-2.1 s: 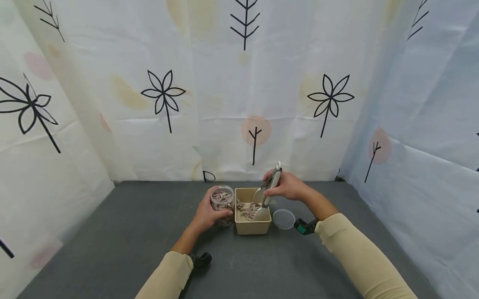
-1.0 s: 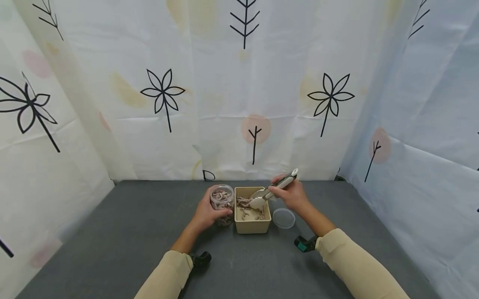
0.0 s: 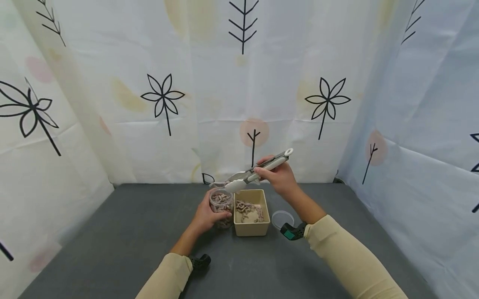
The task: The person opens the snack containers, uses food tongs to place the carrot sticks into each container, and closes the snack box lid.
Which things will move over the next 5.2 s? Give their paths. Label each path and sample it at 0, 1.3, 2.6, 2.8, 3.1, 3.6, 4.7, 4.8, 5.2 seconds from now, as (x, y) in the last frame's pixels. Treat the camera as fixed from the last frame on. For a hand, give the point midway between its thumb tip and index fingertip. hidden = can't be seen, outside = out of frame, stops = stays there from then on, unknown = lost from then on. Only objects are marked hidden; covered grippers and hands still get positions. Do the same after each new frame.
metal food tongs with white tips: (257, 172) (246, 174) (264, 175) (270, 179) (269, 192) (265, 199) (267, 195) (269, 194) (272, 181)
small bunch of pale snack sticks: (219, 184) (220, 196) stops
small bunch of pale snack sticks: hidden hidden hidden hidden hidden (242, 205) (243, 202) (244, 200) (242, 186)
right hand: (255, 168) (244, 170) (263, 172) (269, 176) (269, 189) (264, 194) (264, 191) (267, 190) (270, 179)

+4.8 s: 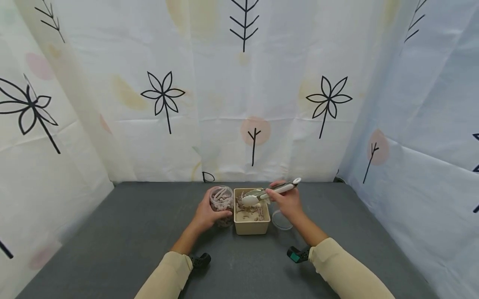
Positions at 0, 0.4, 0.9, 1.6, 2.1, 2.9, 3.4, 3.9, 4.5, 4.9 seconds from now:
metal food tongs with white tips: (269, 193) (274, 182) (256, 178) (264, 177) (292, 178) (302, 188) (306, 195) (308, 203) (310, 207) (310, 207)
small bunch of pale snack sticks: (245, 199) (242, 185) (223, 185) (222, 197) hidden hidden hidden hidden hidden hidden
right hand: (267, 189) (270, 178) (255, 173) (264, 172) (291, 172) (304, 185) (315, 191) (325, 203) (325, 204) (300, 210)

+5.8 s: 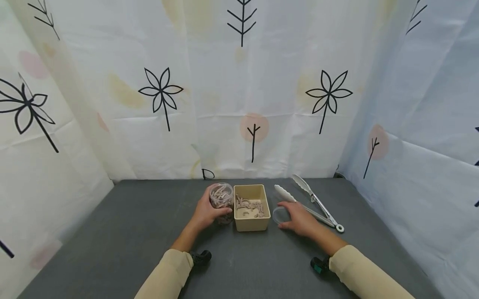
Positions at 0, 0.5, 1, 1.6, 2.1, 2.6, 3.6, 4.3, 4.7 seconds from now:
round clear plastic lid: (282, 215) (278, 197) (253, 187) (225, 191) stops
right hand: (278, 216) (273, 197) (248, 189) (224, 195) (218, 198) (215, 196) (214, 193) (214, 193) (218, 190)

